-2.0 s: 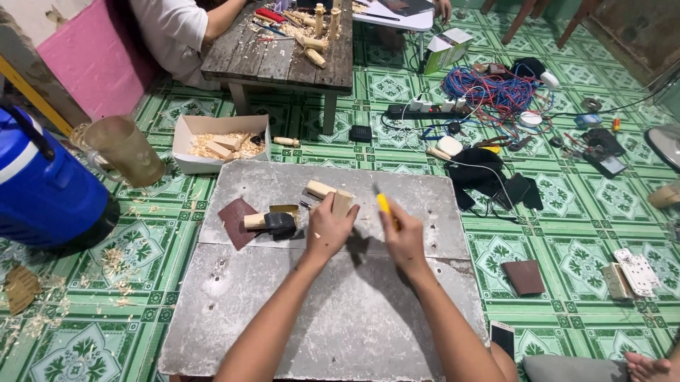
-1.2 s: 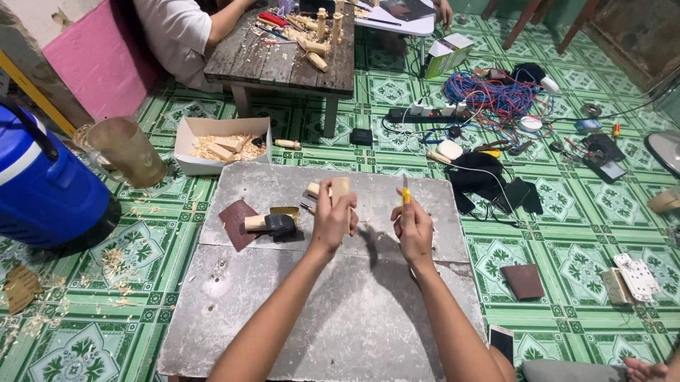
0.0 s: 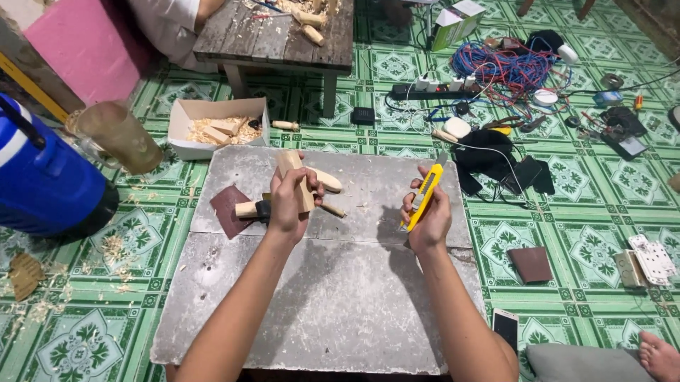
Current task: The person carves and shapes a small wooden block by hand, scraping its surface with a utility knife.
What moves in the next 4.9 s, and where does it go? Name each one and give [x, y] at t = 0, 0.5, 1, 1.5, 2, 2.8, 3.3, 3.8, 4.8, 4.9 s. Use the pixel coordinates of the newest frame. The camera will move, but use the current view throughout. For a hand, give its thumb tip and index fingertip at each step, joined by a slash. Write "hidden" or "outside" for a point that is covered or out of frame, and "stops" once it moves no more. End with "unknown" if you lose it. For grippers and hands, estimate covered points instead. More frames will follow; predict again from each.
rectangular wooden block: [296, 179] [290, 183] [274, 213] [316, 213] [325, 214] [337, 217] [336, 220] [337, 216] stops
yellow utility knife: [425, 194] [436, 181] [462, 169] [424, 198] [369, 206] [354, 217] stops
left hand: [304, 166]/[303, 154] [300, 176]/[300, 168] [287, 218]/[292, 203] [330, 213]/[335, 201] [332, 209]/[337, 202] [353, 216]/[348, 213] [353, 214]/[347, 212] [353, 214]/[346, 213] [354, 215]/[347, 203] [355, 215]/[346, 203]
right hand: [438, 186]/[422, 166] [447, 171]/[431, 154] [474, 163]/[464, 144] [430, 186]/[420, 171] [360, 211]/[367, 189] [352, 226]/[354, 204] stops

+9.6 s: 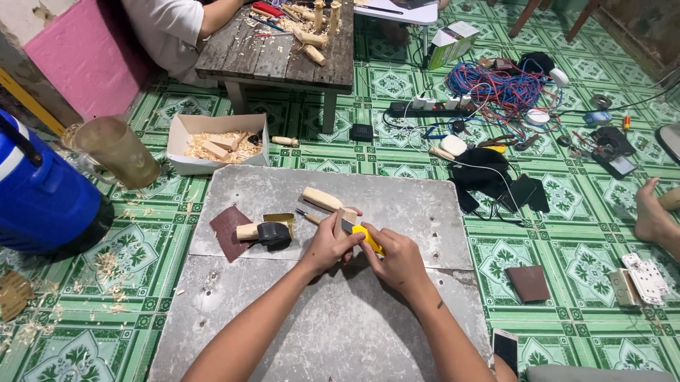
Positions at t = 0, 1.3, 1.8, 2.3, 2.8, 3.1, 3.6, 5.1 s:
rectangular wooden block: [344, 228] [347, 224] [357, 222] [361, 224] [353, 221] [333, 231] [316, 289] [320, 312]
yellow utility knife: [364, 237] [381, 223] [393, 207] [395, 211] [401, 213] [386, 268] [459, 328] [330, 338]
left hand: [363, 235]/[359, 215] [351, 241]/[350, 196] [364, 238]/[359, 208] [361, 227]/[363, 212] [355, 233]/[355, 207] [329, 243]/[331, 213] [312, 300]/[313, 271] [320, 343]/[304, 312]
right hand: [363, 245]/[364, 226] [376, 227]/[382, 210] [396, 213]/[391, 196] [393, 217]/[396, 194] [397, 221]/[402, 200] [368, 263]/[368, 236] [455, 313]/[453, 287] [337, 351]/[334, 323]

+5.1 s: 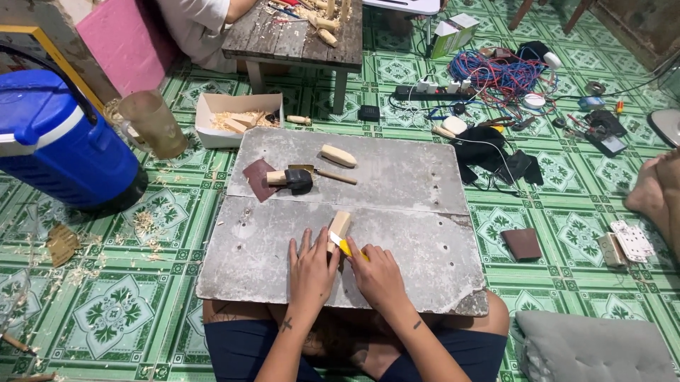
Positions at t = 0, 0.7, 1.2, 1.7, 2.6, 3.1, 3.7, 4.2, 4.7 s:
yellow utility knife: [346, 248] [348, 244] [348, 241] [358, 223] [344, 247] [347, 244] [359, 228] [342, 250] [344, 247]
right hand: [352, 259]/[349, 236] [351, 253]/[349, 235] [351, 251]/[350, 232] [361, 232]/[361, 216] [347, 257]/[346, 239] [348, 252]/[348, 236] [362, 238]/[362, 220] [346, 260]/[343, 240] [347, 256]/[346, 238]

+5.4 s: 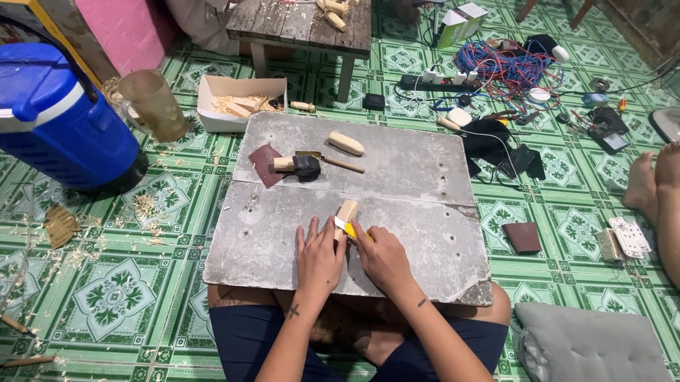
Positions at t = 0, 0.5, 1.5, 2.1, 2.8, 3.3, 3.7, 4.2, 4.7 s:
yellow utility knife: [352, 230] [366, 219] [356, 225] [354, 228] [354, 226] [371, 223] [355, 229] [356, 225] [395, 203]
right hand: [355, 239]/[354, 221] [368, 230]/[369, 210] [360, 235]/[359, 218] [357, 238]/[357, 220] [356, 236]/[358, 218] [374, 233]/[374, 215] [357, 239]/[357, 220] [359, 235]/[358, 217] [402, 215]/[399, 200]

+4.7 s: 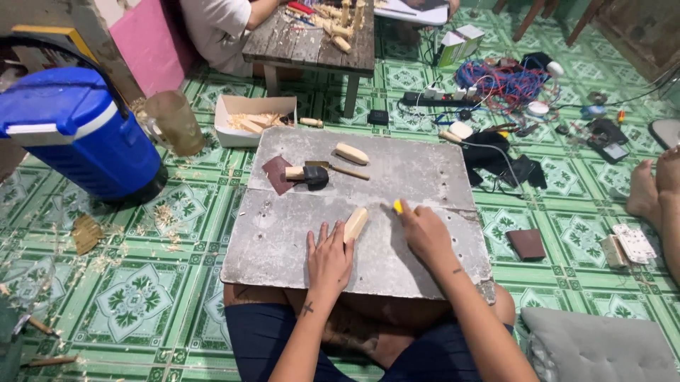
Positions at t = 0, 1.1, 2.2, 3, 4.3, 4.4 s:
rectangular wooden block: [355, 225] [355, 225] [357, 232] [314, 225] [294, 231] [323, 229]
yellow utility knife: [398, 207] [367, 225] [415, 231] [456, 266] [440, 255] [439, 250]
left hand: [351, 238]/[343, 224] [353, 238]/[344, 225] [353, 245]/[344, 231] [316, 232]/[309, 223] [290, 219]/[312, 217] [327, 222]/[334, 229]
right hand: [406, 218]/[402, 204] [373, 234]/[369, 216] [416, 242]/[418, 221] [458, 261]/[453, 244] [443, 266]/[440, 249] [443, 261]/[439, 245]

